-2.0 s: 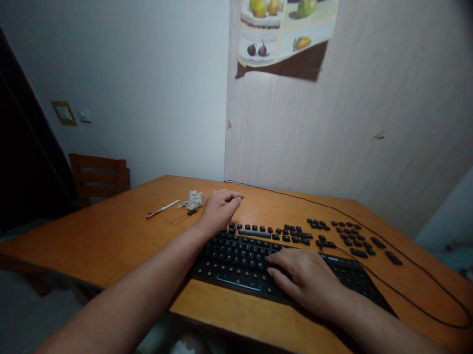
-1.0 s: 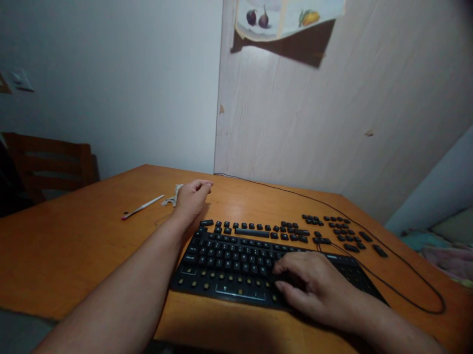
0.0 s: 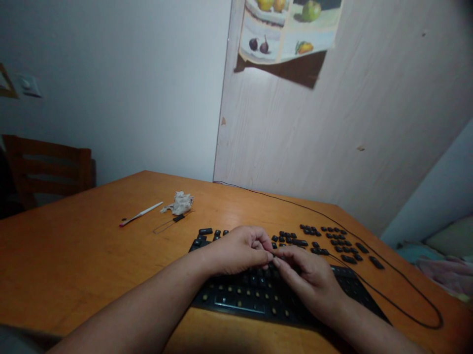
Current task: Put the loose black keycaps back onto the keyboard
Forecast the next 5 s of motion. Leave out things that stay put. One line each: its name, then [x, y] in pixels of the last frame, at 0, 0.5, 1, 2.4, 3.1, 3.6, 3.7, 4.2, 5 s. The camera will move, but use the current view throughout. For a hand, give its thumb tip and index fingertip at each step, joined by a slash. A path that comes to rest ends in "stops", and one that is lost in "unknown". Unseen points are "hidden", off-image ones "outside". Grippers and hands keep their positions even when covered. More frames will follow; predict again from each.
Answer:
small black keycap: [273, 256] [271, 258] [279, 264] [272, 281] stops
left hand: [275, 260]/[272, 255] [277, 255]/[269, 252] [265, 243]/[263, 237] [227, 211]/[227, 213] [225, 210]/[225, 213] [225, 210]/[225, 213] [225, 210]/[225, 213] [224, 209]/[223, 212] [221, 209]/[220, 212]
right hand: [280, 265]/[271, 260] [279, 270]/[271, 260] [285, 271]/[281, 268] [281, 290]/[281, 295] [291, 309]/[273, 279] [285, 307]/[270, 283] [283, 308]/[270, 284] [296, 308]/[280, 289] [293, 311]/[273, 289]

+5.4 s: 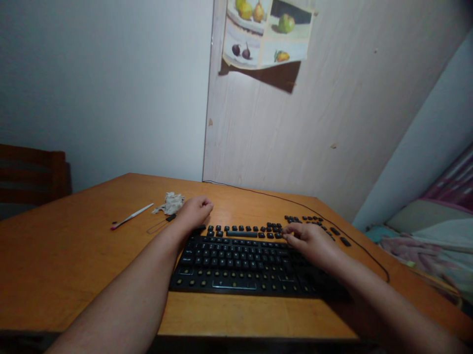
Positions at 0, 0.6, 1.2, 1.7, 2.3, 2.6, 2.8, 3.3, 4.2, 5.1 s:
small black keycap: hidden [270, 224] [269, 225] [269, 223] [272, 239] [272, 265] stops
right hand: [287, 236]/[283, 237] [272, 223]/[274, 220] [270, 224]/[270, 221] [270, 222]/[272, 220] [277, 244]/[273, 241] [278, 270]/[271, 267] [277, 271]/[270, 269] [276, 270]/[272, 273] [279, 270]/[276, 280] [288, 293]/[268, 267]

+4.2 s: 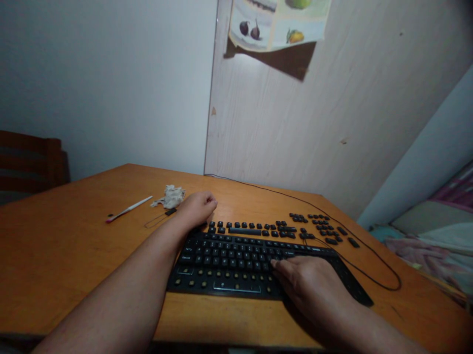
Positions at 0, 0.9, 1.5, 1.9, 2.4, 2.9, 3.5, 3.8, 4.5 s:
right hand: [284, 272]/[281, 282] [293, 297]/[272, 267] [292, 289]/[275, 274] [291, 287]/[274, 275] [305, 272]/[290, 262] [298, 228]/[293, 227] [282, 223]/[279, 220] [279, 222]/[279, 220] [279, 219]/[279, 217]

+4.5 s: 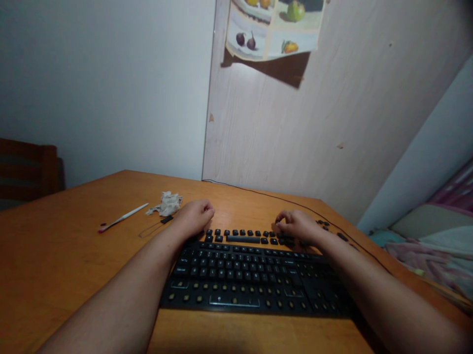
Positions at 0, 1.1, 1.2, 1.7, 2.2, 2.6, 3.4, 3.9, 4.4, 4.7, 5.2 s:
small black keycap: [276, 227] [282, 278] stops
right hand: [279, 226]/[278, 223] [291, 286]/[281, 280] [291, 286]/[280, 280] [288, 283]/[278, 279] [288, 283]/[279, 277] [289, 284]/[279, 277] [291, 284]/[280, 275] [292, 286]/[281, 281] [305, 310]/[282, 274] [305, 312]/[280, 275] [306, 301]/[287, 279]

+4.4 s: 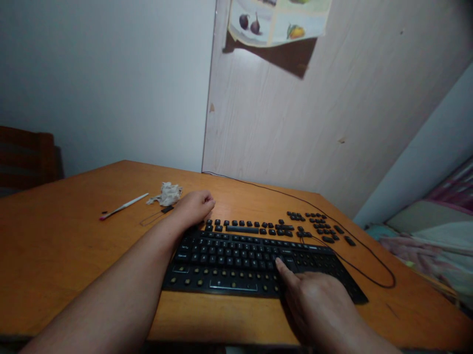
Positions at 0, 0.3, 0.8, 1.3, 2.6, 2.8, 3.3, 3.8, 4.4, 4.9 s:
small black keycap: hidden hidden hidden hidden [281, 221] [281, 220] [279, 221] [288, 260] [285, 265] [286, 266]
right hand: [299, 295]/[279, 262] [300, 297]/[278, 263] [301, 287]/[284, 267] [298, 288]/[280, 271] [285, 223]/[281, 221] [285, 224]/[281, 222] [282, 221]/[282, 221] [296, 266]/[287, 262] [294, 270]/[286, 269] [294, 271]/[286, 272]

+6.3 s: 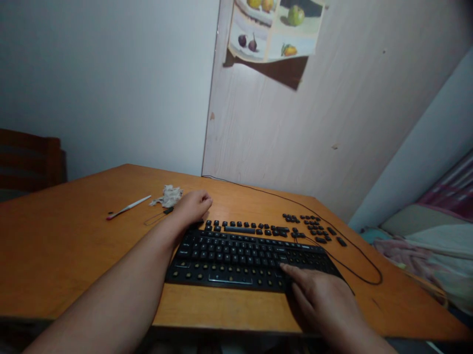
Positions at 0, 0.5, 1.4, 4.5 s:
left hand: [212, 201]/[210, 205] [203, 190]/[202, 195] [168, 229]/[165, 231] unknown
right hand: [299, 283]/[282, 268] [326, 278]/[317, 261] [335, 274]/[324, 258] unknown

